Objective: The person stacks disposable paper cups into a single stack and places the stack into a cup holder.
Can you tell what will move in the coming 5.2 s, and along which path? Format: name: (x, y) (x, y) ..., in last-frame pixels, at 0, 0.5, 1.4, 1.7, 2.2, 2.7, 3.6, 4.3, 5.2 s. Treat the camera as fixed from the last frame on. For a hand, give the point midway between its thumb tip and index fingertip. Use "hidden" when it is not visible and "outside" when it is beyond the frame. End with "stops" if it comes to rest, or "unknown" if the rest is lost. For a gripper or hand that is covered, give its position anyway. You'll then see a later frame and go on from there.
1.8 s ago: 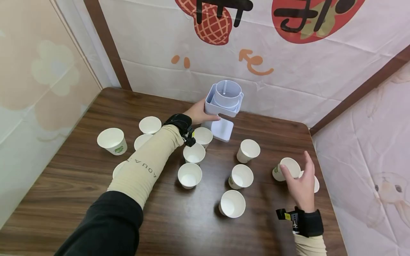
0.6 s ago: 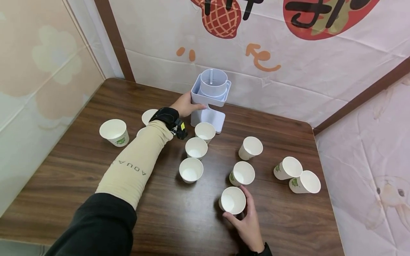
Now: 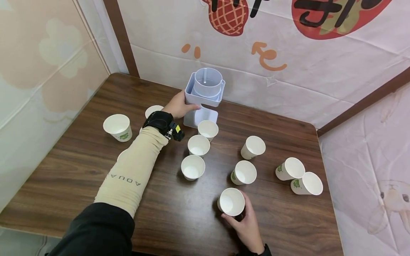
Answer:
light blue plastic cup holder: (202, 97) (193, 102) stops
white paper cup: (231, 203) (232, 205) (232, 207) (231, 207) (232, 206) (232, 206) (229, 206) (223, 198) (223, 198)
white paper cup: (122, 156) (122, 156) (122, 156) (122, 156) (122, 156) (122, 156) (137, 160) (136, 160) (181, 163)
left hand: (189, 99) (179, 102) (176, 103) (170, 98) (160, 97) (119, 137) (126, 157) (125, 157) (170, 162)
right hand: (221, 202) (220, 205) (221, 206) (221, 206) (221, 206) (221, 206) (219, 205) (213, 197) (212, 197)

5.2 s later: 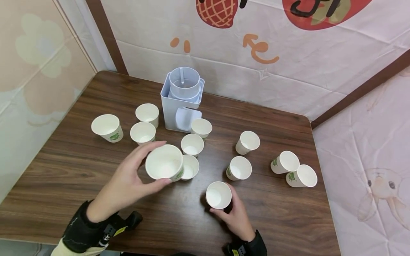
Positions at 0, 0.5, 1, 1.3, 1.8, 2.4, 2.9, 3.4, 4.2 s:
white paper cup: (165, 164) (197, 173) (221, 186) (222, 190) (221, 193) stops
left hand: (160, 162) (193, 175) (215, 187) (218, 189) (215, 193) (214, 193) stops

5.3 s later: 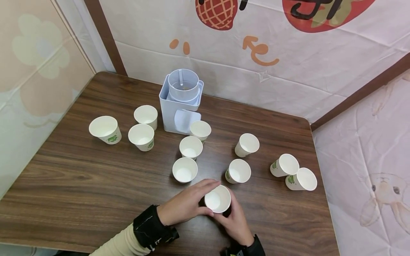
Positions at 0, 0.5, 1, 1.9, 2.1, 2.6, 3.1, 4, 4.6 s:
white paper cup: (184, 170) (184, 170) (184, 170) (184, 170) (184, 170) (186, 170) (183, 171) (185, 173) (204, 181)
left hand: (209, 198) (210, 198) (195, 183) (175, 171) (175, 171) (176, 171) (174, 170) (175, 171) (194, 180)

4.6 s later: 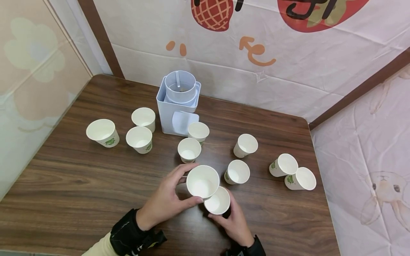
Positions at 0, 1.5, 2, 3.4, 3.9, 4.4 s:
white paper cup: (202, 182) (220, 199) stops
left hand: (192, 181) (211, 197) (210, 197) stops

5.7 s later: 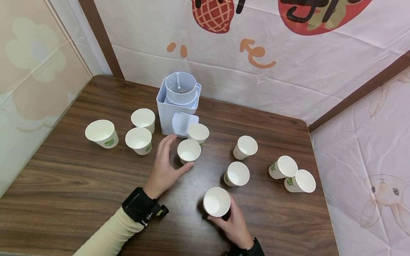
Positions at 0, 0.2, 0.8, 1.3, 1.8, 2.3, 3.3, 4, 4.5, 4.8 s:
white paper cup: (189, 151) (189, 151) (189, 151) (189, 152) (187, 154) (184, 157) (189, 167) (205, 185) (216, 194) (219, 199)
left hand: (177, 150) (177, 148) (179, 150) (181, 151) (179, 153) (177, 157) (180, 167) (195, 183) (205, 194) (209, 198)

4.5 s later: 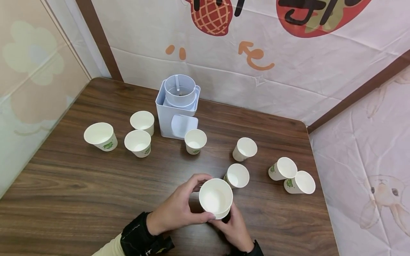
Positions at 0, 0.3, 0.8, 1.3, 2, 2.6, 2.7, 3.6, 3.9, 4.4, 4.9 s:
left hand: (205, 197) (209, 200) (210, 200) (209, 201) (208, 203) (207, 202) (207, 202) (207, 202) (206, 202) (199, 191) (157, 155)

